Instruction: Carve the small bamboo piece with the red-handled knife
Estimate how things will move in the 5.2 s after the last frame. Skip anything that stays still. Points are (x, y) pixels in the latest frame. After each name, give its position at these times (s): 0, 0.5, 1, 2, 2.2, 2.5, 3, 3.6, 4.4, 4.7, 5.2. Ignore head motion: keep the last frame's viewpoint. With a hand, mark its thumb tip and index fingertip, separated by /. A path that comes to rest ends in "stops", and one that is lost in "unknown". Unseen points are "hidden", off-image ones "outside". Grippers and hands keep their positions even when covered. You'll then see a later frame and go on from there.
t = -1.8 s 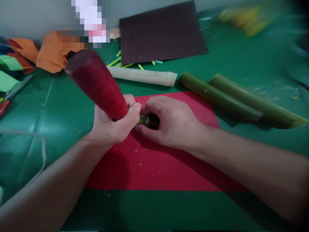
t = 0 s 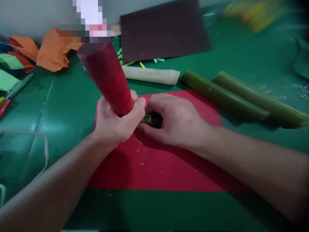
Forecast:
red-handled carving knife: (115, 87) (93, 76) (115, 78) (135, 75) (107, 74) (113, 74) (85, 79) (69, 84) (45, 80) (22, 65) (23, 61)
small green bamboo piece: (147, 119) (143, 118) (145, 119) (144, 121) (143, 121) (143, 120) (142, 120) (144, 126) (136, 140) (133, 139) (130, 138)
left hand: (143, 100)/(133, 119) (134, 83)/(130, 109) (143, 96)/(134, 115) (144, 98)/(132, 109) (138, 88)/(132, 103) (142, 93)/(132, 115) (129, 84)/(128, 104) (110, 76)/(116, 100) (91, 69)/(97, 91) (79, 56)/(86, 80) (88, 57)/(94, 81)
right hand: (140, 123)/(147, 119) (141, 123)/(148, 119) (141, 123)/(147, 118) (138, 125)/(142, 119) (138, 124)/(145, 119) (139, 125)/(143, 118) (139, 125)/(146, 119) (155, 119)/(139, 114) (146, 129)/(127, 120) (145, 127)/(129, 120) (145, 121)/(131, 117)

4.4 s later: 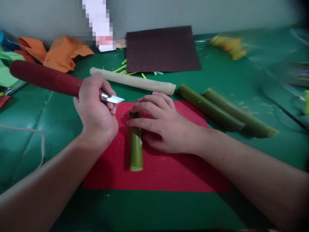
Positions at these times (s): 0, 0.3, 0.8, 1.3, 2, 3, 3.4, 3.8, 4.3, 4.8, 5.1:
red-handled carving knife: (65, 84) (54, 72) (58, 70) (102, 81) (126, 92) (112, 76) (128, 88) (129, 89) (124, 87) (120, 87) (117, 86)
small green bamboo piece: (136, 142) (133, 141) (130, 141) (138, 123) (143, 129) (141, 130) (142, 130) (143, 130) (143, 127) stops
left hand: (104, 77)/(106, 96) (97, 67)/(102, 87) (105, 69)/(110, 88) (134, 88)/(131, 108) (144, 105)/(134, 120) (145, 92)/(136, 110) (151, 105)/(141, 117) (151, 105)/(140, 117) (144, 100)/(137, 114) (144, 100)/(138, 113) (144, 96)/(138, 111)
right hand: (145, 133)/(128, 124) (144, 131)/(130, 123) (145, 125)/(132, 120) (144, 126)/(142, 120) (138, 135)/(138, 123) (145, 134)/(141, 128) (145, 134)/(138, 123) (142, 135)/(138, 125) (138, 131)/(138, 123) stops

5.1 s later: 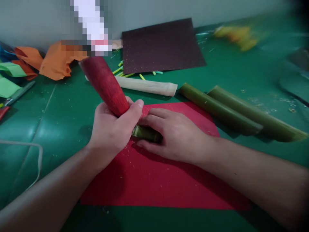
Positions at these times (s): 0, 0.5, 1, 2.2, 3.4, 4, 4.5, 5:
red-handled carving knife: (110, 92) (108, 94) (106, 95) (105, 97) (95, 88) (132, 108) (246, 60) (218, 112)
small green bamboo piece: (142, 132) (143, 133) (143, 133) (144, 132) (142, 129) (157, 130) (148, 132) (143, 132)
left hand: (141, 101)/(135, 118) (140, 102)/(135, 121) (138, 109)/(135, 127) (140, 110)/(136, 126) (146, 93)/(139, 118) (160, 118)/(149, 122) (145, 124)/(139, 115) (136, 136)/(138, 130)
right hand: (139, 141)/(138, 127) (138, 141)/(138, 129) (136, 140)/(136, 129) (137, 139)/(135, 129) (146, 135)/(143, 128) (130, 133)/(132, 100) (198, 74)/(191, 68) (172, 105)/(167, 104)

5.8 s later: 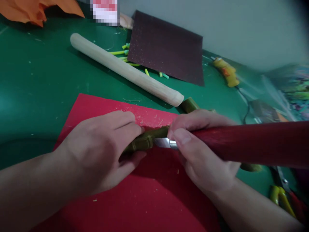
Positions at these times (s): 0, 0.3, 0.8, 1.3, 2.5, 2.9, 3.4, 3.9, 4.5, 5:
red-handled carving knife: (227, 143) (221, 146) (222, 142) (225, 143) (247, 156) (241, 140) (229, 134) (233, 136) (232, 135) (236, 137)
left hand: (138, 145)/(137, 146) (140, 143)/(135, 148) (138, 141)/(136, 145) (141, 141)/(136, 143) (140, 140)/(131, 139) (142, 141)/(136, 139) (145, 143)/(137, 141) (147, 144)/(140, 143) (146, 142)/(139, 141) (143, 140)/(139, 143)
right hand: (170, 128)/(174, 138) (167, 133)/(170, 142) (167, 132)/(167, 143) (167, 130)/(169, 142) (166, 128)/(177, 129) (166, 121)/(171, 138) (163, 120)/(165, 136) (163, 125)/(169, 145) (164, 122)/(170, 141) (163, 126)/(168, 147)

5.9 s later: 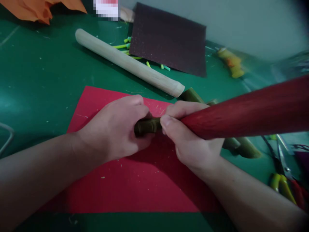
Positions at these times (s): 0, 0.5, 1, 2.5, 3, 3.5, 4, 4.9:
red-handled carving knife: (227, 117) (229, 110) (229, 111) (228, 110) (229, 113) (225, 113) (228, 111) (228, 111)

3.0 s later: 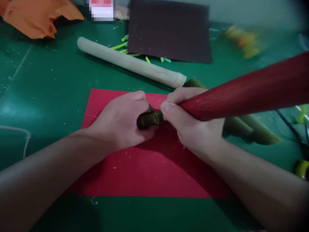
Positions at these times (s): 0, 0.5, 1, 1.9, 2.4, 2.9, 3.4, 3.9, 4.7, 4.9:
red-handled carving knife: (227, 98) (224, 99) (227, 96) (226, 96) (226, 96) (228, 94) (224, 99) (226, 99) (225, 102) (222, 104)

